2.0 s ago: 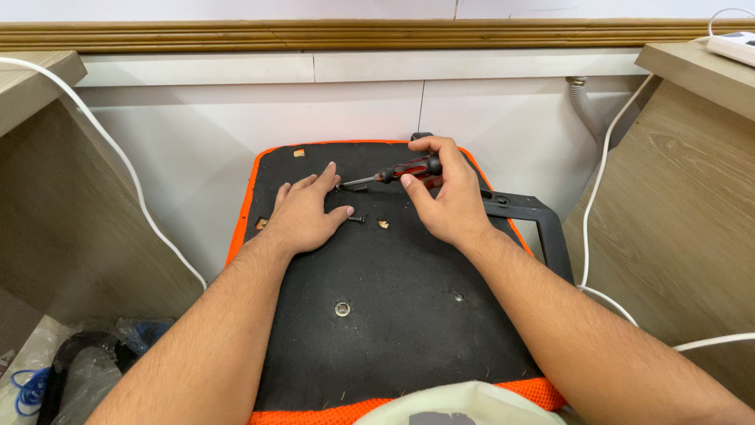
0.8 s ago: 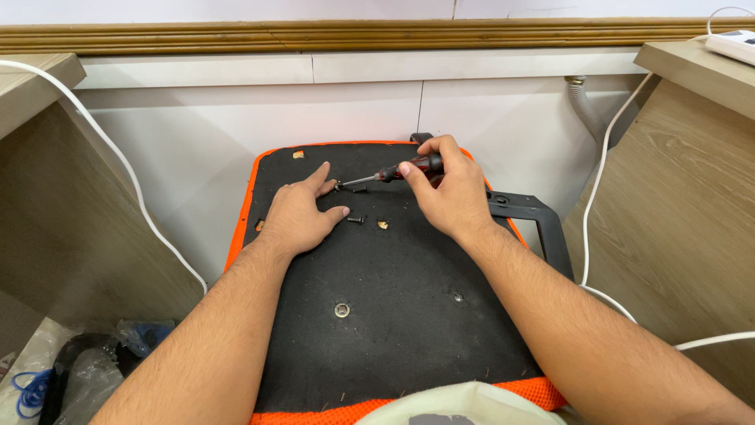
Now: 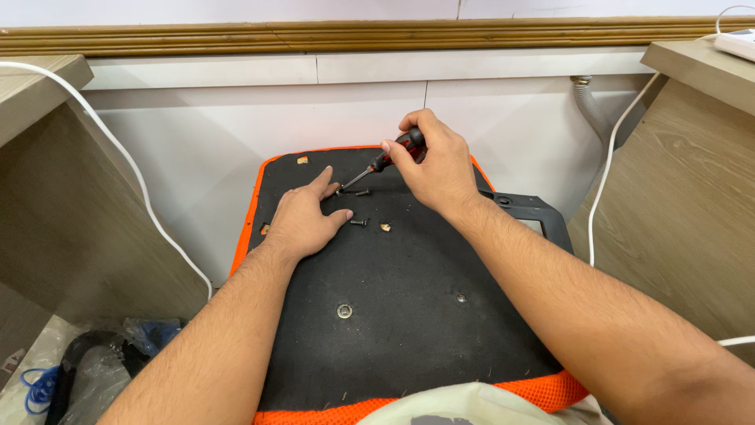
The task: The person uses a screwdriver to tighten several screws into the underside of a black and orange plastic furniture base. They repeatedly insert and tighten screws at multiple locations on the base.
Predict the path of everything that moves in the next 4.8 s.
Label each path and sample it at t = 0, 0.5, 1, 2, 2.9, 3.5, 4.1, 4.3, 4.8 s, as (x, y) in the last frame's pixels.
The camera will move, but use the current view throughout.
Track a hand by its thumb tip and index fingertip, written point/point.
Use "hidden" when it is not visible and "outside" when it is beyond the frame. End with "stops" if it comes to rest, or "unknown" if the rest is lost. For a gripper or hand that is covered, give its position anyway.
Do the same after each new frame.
red and black screwdriver: (385, 159) (389, 175) (402, 177) (424, 179) (421, 184) stops
black screw: (341, 190) (343, 190) (344, 191) (352, 204) (352, 209) (351, 203) stops
left hand: (348, 216)/(324, 167) (349, 216)/(326, 164) (352, 217)/(326, 163) (346, 213)/(344, 205) (346, 207)/(348, 206) (342, 203)/(342, 202) stops
right hand: (386, 143)/(403, 130) (394, 175)/(411, 143) (409, 172)/(431, 146) (448, 158)/(461, 156) (446, 162)/(452, 155) (447, 162)/(450, 158) (443, 163)/(442, 164) stops

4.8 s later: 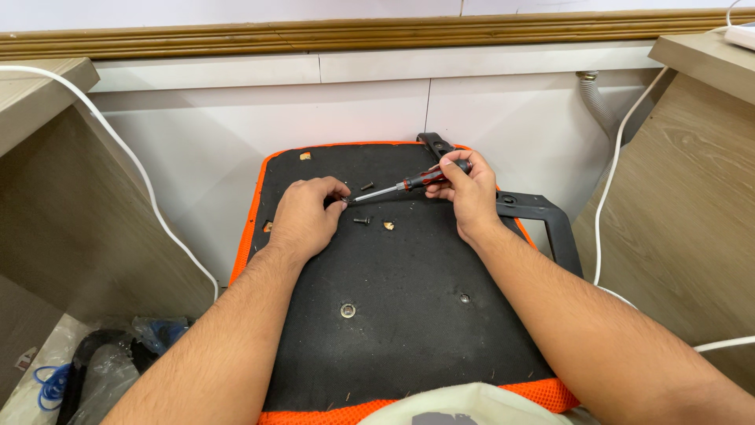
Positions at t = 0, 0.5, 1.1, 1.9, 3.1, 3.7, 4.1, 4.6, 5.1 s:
red and black screwdriver: (418, 181) (418, 181) (420, 182) (414, 177) (407, 172) (408, 171) (407, 172) stops
black screw: (349, 202) (337, 191) (340, 182) (349, 187) stops
left hand: (342, 202)/(344, 195) (332, 197)/(339, 186) (339, 186)/(336, 175) (342, 202)/(340, 169) (357, 210)/(342, 171) stops
right hand: (445, 158)/(445, 159) (450, 158)/(448, 160) (447, 161)/(447, 163) (443, 159)/(444, 160) (417, 164)/(438, 158) (422, 165)/(437, 147) (421, 164)/(439, 146) (412, 165)/(429, 142) (409, 168)/(425, 140)

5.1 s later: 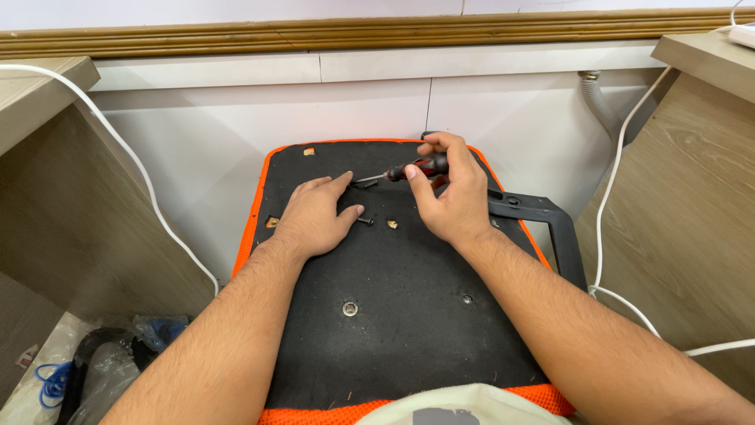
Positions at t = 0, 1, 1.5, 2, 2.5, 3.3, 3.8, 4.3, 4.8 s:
right hand: (412, 168)/(428, 140) (421, 167)/(443, 142) (422, 170)/(444, 141) (422, 168)/(444, 132) (422, 165)/(442, 142) (427, 163)/(442, 148) (428, 163)/(443, 153) (425, 163)/(444, 156) (427, 162)/(447, 149)

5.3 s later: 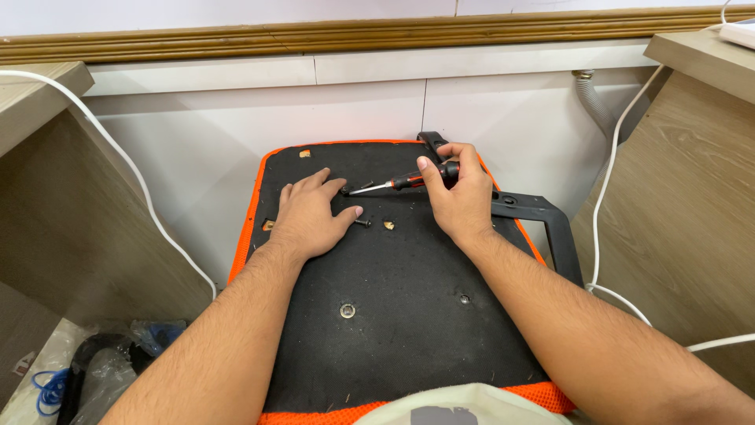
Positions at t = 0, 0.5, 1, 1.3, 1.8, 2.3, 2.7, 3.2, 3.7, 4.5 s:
red and black screwdriver: (408, 181) (412, 178) (412, 178) (412, 177) (412, 174) (414, 176) (414, 175) (470, 151) (466, 153) (448, 174)
left hand: (357, 212)/(340, 182) (355, 214)/(330, 183) (359, 210)/(336, 177) (358, 211)/(339, 180) (358, 212)/(332, 183) (357, 214)/(337, 192) (356, 211)/(338, 187) (352, 209)/(343, 188) (365, 223)/(366, 216) (352, 196)/(358, 186)
right hand: (422, 161)/(441, 153) (428, 159)/(446, 154) (427, 160)/(444, 151) (429, 158)/(446, 152) (428, 158)/(445, 148) (433, 156)/(448, 149) (434, 155)/(447, 149) (484, 132)/(516, 115) (475, 139)/(502, 114) (477, 141)/(489, 128)

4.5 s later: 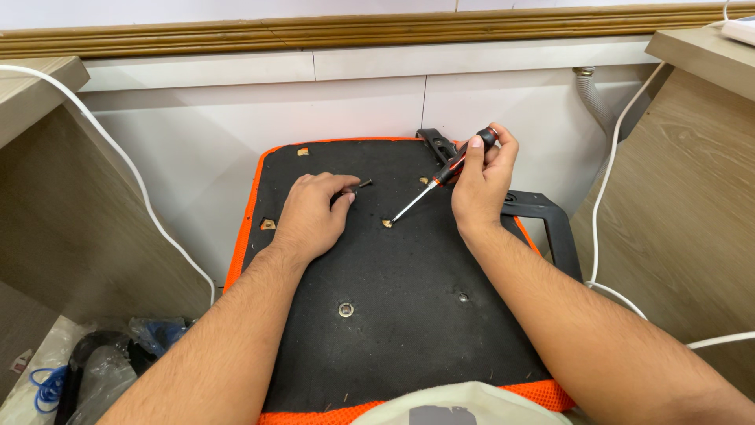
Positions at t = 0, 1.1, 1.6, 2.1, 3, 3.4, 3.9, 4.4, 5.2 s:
red and black screwdriver: (447, 171) (399, 169) (407, 171) (414, 168) (412, 170) (411, 166) (412, 168) (408, 170) (404, 167)
black screw: hidden (322, 182) (340, 182) stops
left hand: (350, 194)/(356, 183) (321, 188)/(324, 178) (335, 177)/(340, 167) (341, 193)/(337, 178) (342, 195)/(343, 183) (343, 200)/(333, 164) (346, 200)/(336, 170) (347, 199)/(337, 169) (355, 209)/(336, 160)
right hand: (477, 138)/(489, 125) (418, 160)/(428, 152) (427, 158)/(435, 150) (441, 153)/(449, 147) (437, 155)/(445, 147) (435, 155)/(443, 148) (436, 155)/(444, 148) (427, 157)/(438, 146) (415, 162)/(435, 138)

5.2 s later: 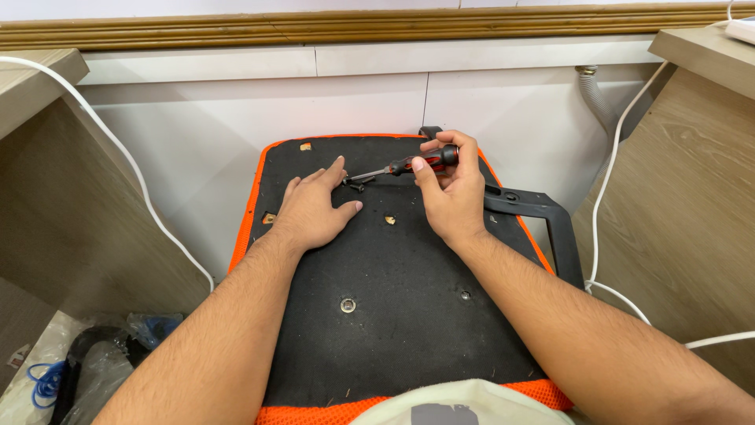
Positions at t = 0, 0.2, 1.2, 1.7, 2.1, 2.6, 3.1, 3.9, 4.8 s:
red and black screwdriver: (406, 165) (405, 165) (402, 168) (397, 169) (397, 170) (399, 171) (396, 172) (400, 173) (399, 187)
right hand: (417, 160)/(437, 136) (417, 161)/(437, 138) (414, 158)/(430, 138) (406, 163)/(417, 128) (406, 159)/(416, 130) (408, 167)/(421, 131) (405, 163)/(419, 142) (413, 169)/(431, 150) (409, 188)/(417, 176)

